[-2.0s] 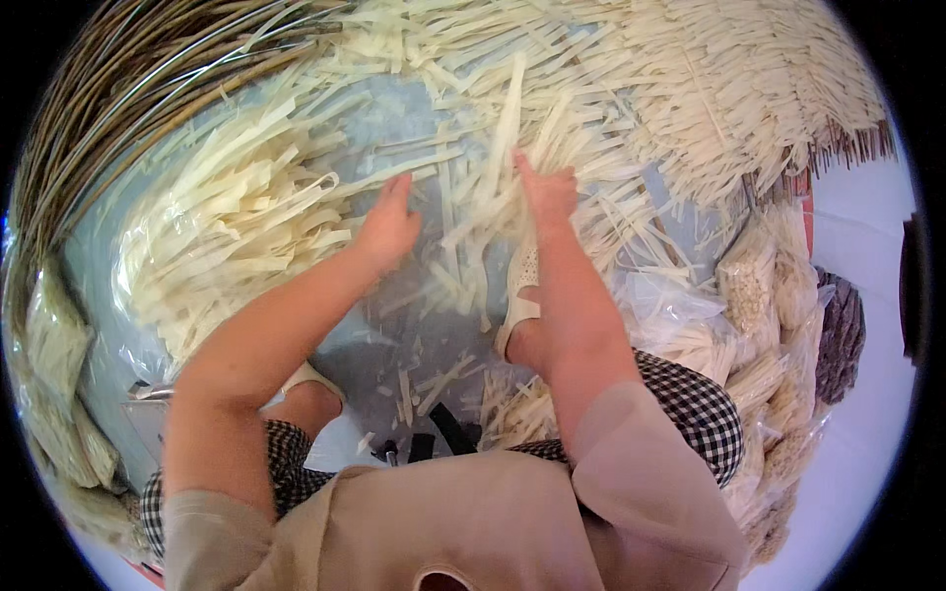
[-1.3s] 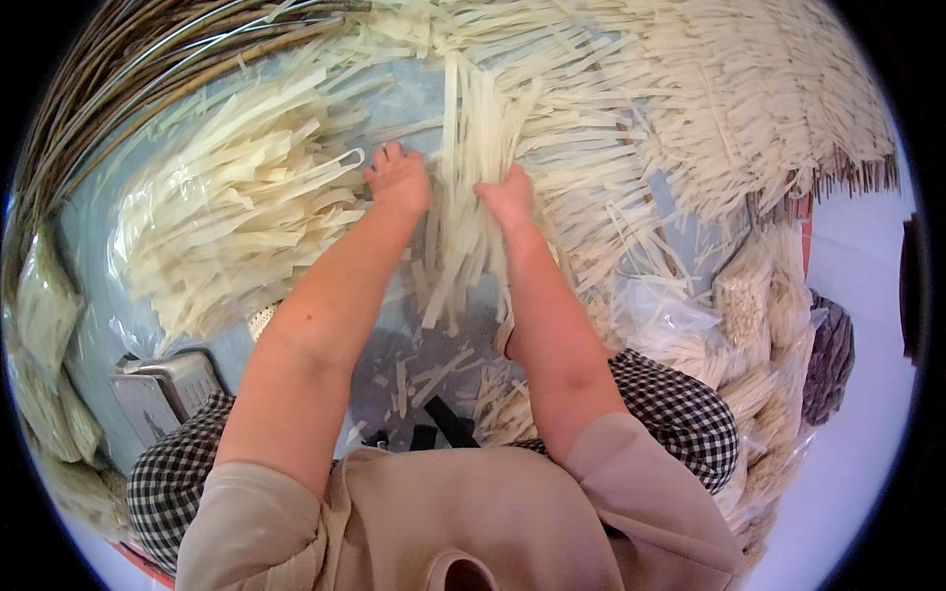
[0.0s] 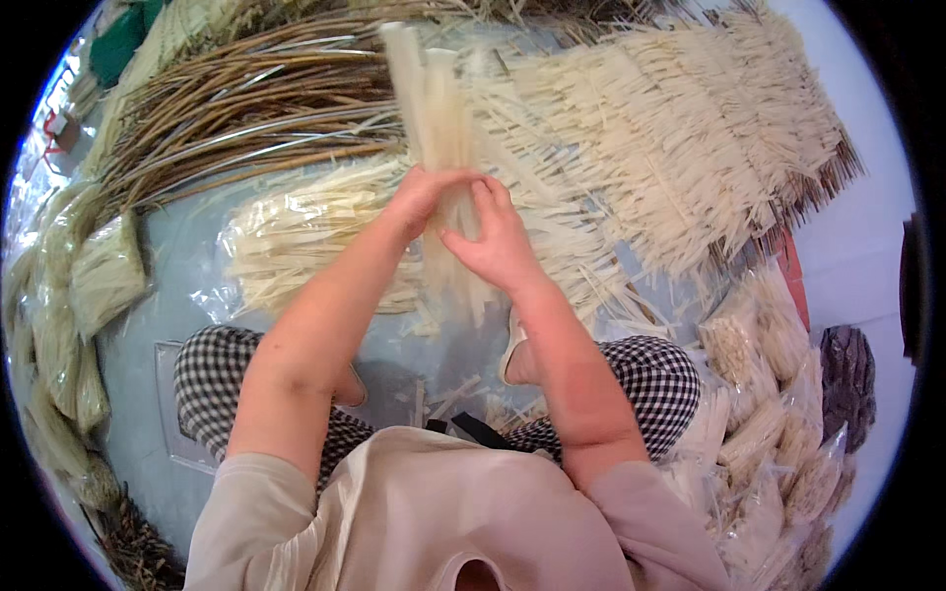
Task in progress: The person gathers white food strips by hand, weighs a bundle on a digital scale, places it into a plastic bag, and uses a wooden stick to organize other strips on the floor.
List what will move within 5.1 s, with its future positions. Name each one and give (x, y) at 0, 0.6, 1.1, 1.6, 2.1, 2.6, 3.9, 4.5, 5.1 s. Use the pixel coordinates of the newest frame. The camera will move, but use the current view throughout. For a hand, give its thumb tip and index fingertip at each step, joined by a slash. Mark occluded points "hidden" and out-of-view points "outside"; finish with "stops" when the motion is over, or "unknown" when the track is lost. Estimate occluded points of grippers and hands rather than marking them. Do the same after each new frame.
handful of white noodle strips: (446, 170) (418, 228) (386, 182) (309, 172) (302, 184) (294, 180) (411, 229) (355, 220) (348, 206)
left hand: (473, 172)/(473, 163) (451, 206)/(455, 201) (374, 135)/(391, 119) (251, 126)/(269, 114) (258, 147)/(272, 140) (226, 154)/(242, 145) (404, 170)/(414, 172) (339, 162)/(352, 167) (312, 157)/(329, 158)
right hand: (455, 225)/(476, 174) (441, 243)/(440, 229) (445, 197)/(428, 154) (448, 244)/(433, 227) (402, 305)/(419, 232) (447, 272)/(444, 247) (433, 203)/(436, 177) (502, 180)/(501, 171) (483, 204)/(488, 184)

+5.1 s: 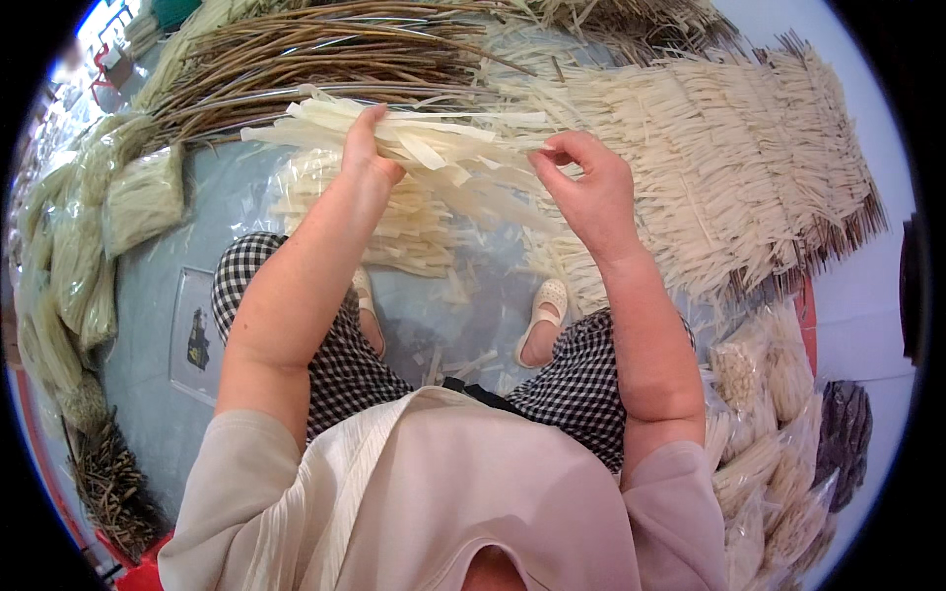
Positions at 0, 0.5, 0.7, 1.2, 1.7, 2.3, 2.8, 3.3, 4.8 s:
handful of white noodle strips: (414, 148) (417, 143) (421, 141) (427, 128) (495, 197) (506, 252) (514, 275) (486, 202) (399, 169)
clear plastic bag of noodle strips: (370, 214) (370, 214) (370, 214) (370, 214) (370, 214) (370, 214) (370, 214) (370, 214) (336, 189)
left hand: (384, 105)/(397, 112) (387, 100)/(400, 107) (381, 100)/(395, 106) (372, 88)/(393, 92) (508, 190)/(513, 179) (521, 250)/(535, 248) (555, 269)/(553, 255) (503, 163)/(509, 167) (373, 201)/(364, 193)
right hand: (538, 157)/(544, 143) (524, 154)/(533, 154) (550, 137)/(556, 139) (577, 120)/(547, 118) (550, 133)/(518, 131) (608, 98)/(580, 83) (554, 130)/(534, 149) (539, 151)/(547, 131) (413, 208)/(413, 160)

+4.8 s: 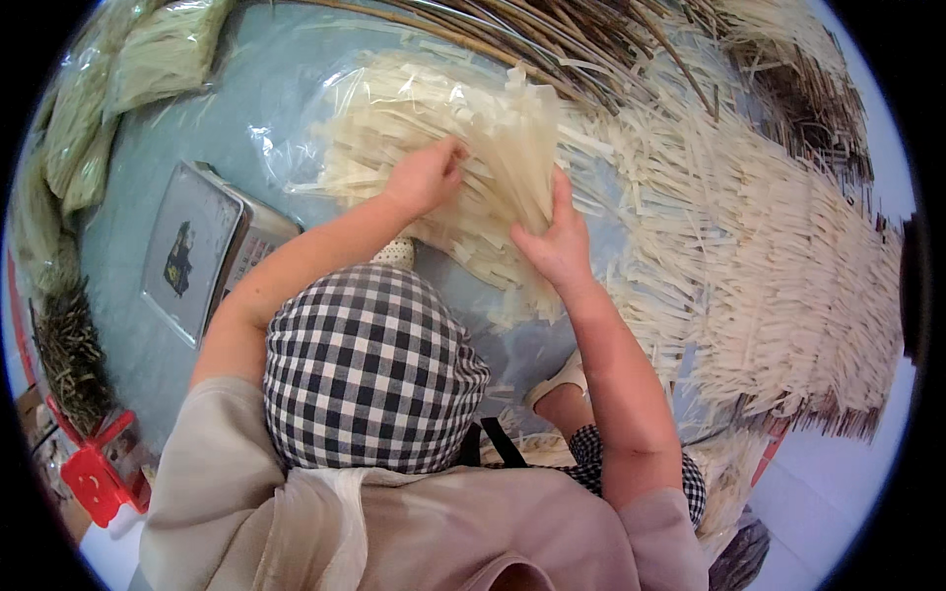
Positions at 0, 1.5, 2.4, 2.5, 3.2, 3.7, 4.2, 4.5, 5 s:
handful of white noodle strips: (525, 163) (475, 168) hidden hidden hidden hidden hidden hidden hidden
clear plastic bag of noodle strips: (421, 140) (412, 148) (431, 157) (427, 157) (401, 155) (182, 173) (113, 315) (489, 235) (489, 235)
left hand: (465, 174)/(456, 155) (441, 166)/(446, 149) (311, 100)/(323, 107) (297, 101)/(302, 104) (445, 237)/(452, 230) (286, 197)/(303, 173) (217, 288)/(227, 272) (307, 299)/(322, 291) (349, 318)/(375, 314)
right hand: (520, 226)/(551, 162) (498, 220)/(497, 165) (573, 188)/(568, 185) (582, 191)/(587, 189) (451, 156)/(447, 149) (115, 209)/(127, 188) (132, 305)/(135, 279) (191, 260)/(201, 224) (738, 400)/(745, 373)

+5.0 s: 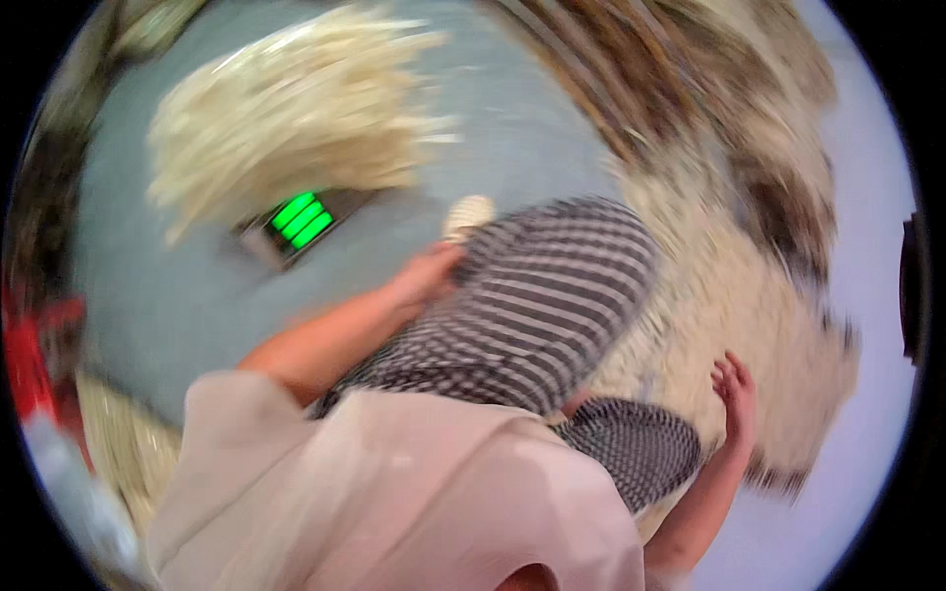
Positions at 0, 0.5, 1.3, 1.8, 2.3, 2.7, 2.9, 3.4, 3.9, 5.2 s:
long wooden stick: hidden hidden (645, 312) (645, 312) (642, 291) (662, 294) (658, 279) (644, 271) (610, 273) (601, 285)
large bunch of folded white noodle strips: hidden (627, 295) (627, 295) (627, 295) (599, 283) (630, 286) (635, 285) (628, 286) (603, 286) (599, 287)
a few long white noodle strips: hidden hidden (613, 414) (671, 326) hidden hidden hidden hidden hidden hidden
left hand: (456, 245)/(467, 253) (352, 162)/(355, 168) (665, 197)/(653, 182) (622, 283)/(616, 276) (590, 279)/(582, 271) (648, 260)/(648, 254) (708, 246)/(730, 241) (699, 251)/(711, 259) (651, 267)/(667, 270) (617, 154)/(620, 165)
right hand: (723, 360)/(723, 349) (601, 403)/(593, 398) (612, 398)/(616, 394) (687, 340)/(678, 336) (617, 387)/(614, 386) (639, 399)/(642, 397) (634, 419)/(640, 416) (679, 450)/(694, 450) (681, 411)/(677, 398) (675, 396)/(667, 380)

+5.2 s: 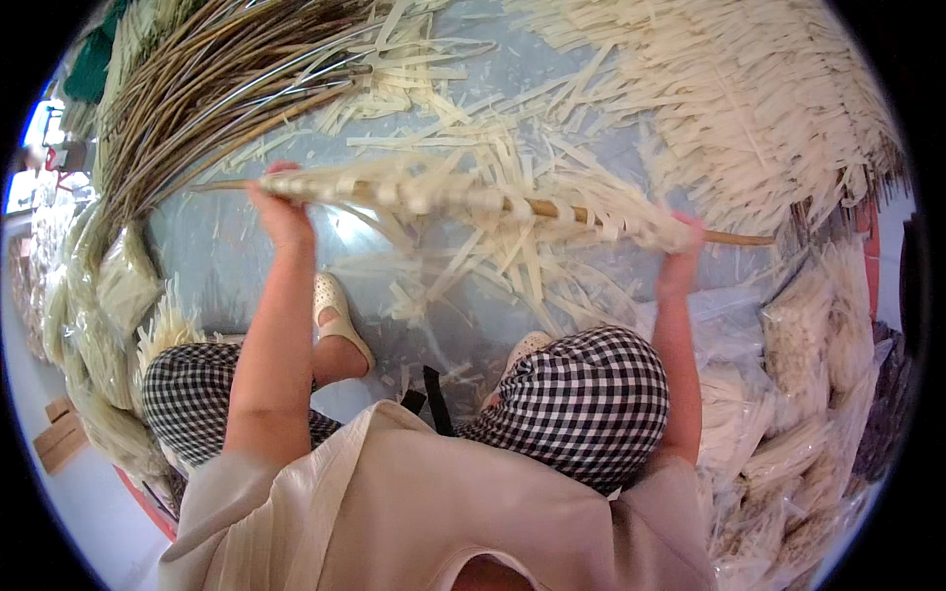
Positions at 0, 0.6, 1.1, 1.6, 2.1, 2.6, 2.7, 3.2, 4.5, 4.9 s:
long wooden stick: (480, 201) (489, 168) (486, 184) (479, 166) (472, 208) (508, 212) (518, 213) (618, 217) outside outside
large bunch of folded white noodle strips: (480, 204) (479, 176) (485, 188) (495, 184) (422, 255) (404, 232) (393, 233) (408, 248) (375, 240) (375, 240)
left hand: (251, 183)/(283, 162) (287, 146)/(322, 125) (225, 145)/(262, 149) (329, 121)/(408, 120) (305, 166)/(339, 180) (488, 216)/(493, 182) (491, 218)/(494, 192) (442, 210)/(437, 200) (337, 424)/(352, 381) (325, 437)/(342, 392)
right hand: (706, 230)/(677, 212) (691, 211)/(665, 188) (737, 226)/(707, 190) (656, 190)/(616, 166) (523, 208)/(505, 221) (549, 224)/(564, 220) (545, 220)/(566, 216) (739, 270)/(758, 270) outside outside

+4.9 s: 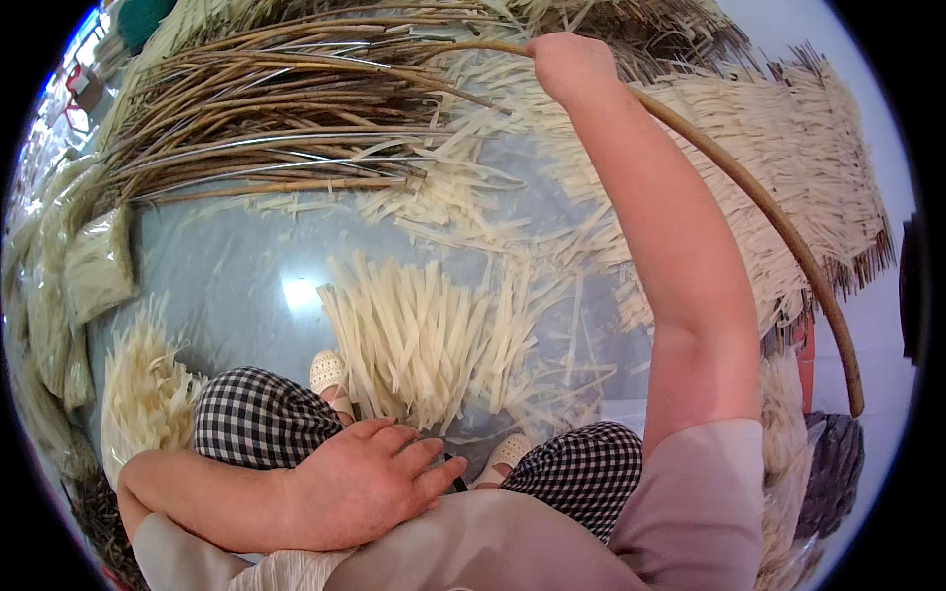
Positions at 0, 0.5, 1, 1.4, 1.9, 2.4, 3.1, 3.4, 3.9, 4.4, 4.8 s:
long wooden stick: (650, 103) (774, 204) (757, 174) (726, 139) (729, 173) (805, 374) (721, 403) (760, 489) (777, 410) (765, 447) (735, 552)
loose white noodle strips: (458, 189) (465, 194) (476, 210) (476, 210) (476, 210) (513, 288) (446, 313) (390, 462) (427, 397) (427, 397) (428, 541)
left hand: (427, 502)/(458, 463) (426, 478)/(447, 439) (422, 485)/(443, 446) (415, 497)/(443, 456) (419, 495)/(447, 455) (424, 472)/(440, 431) (410, 452)/(420, 411) (393, 462)/(404, 421) (401, 448)/(414, 408) (404, 460)/(418, 420) (388, 463)/(402, 423)
right hand: (552, 59)/(531, 50) (729, 176)/(709, 154) (723, 153)/(713, 132) (676, 109)/(665, 96) (667, 134)/(644, 114) (789, 356)/(775, 319) (699, 383)/(692, 352) (777, 528)/(783, 498) (755, 382)/(749, 342) (749, 419)/(750, 390) outside/(757, 569)

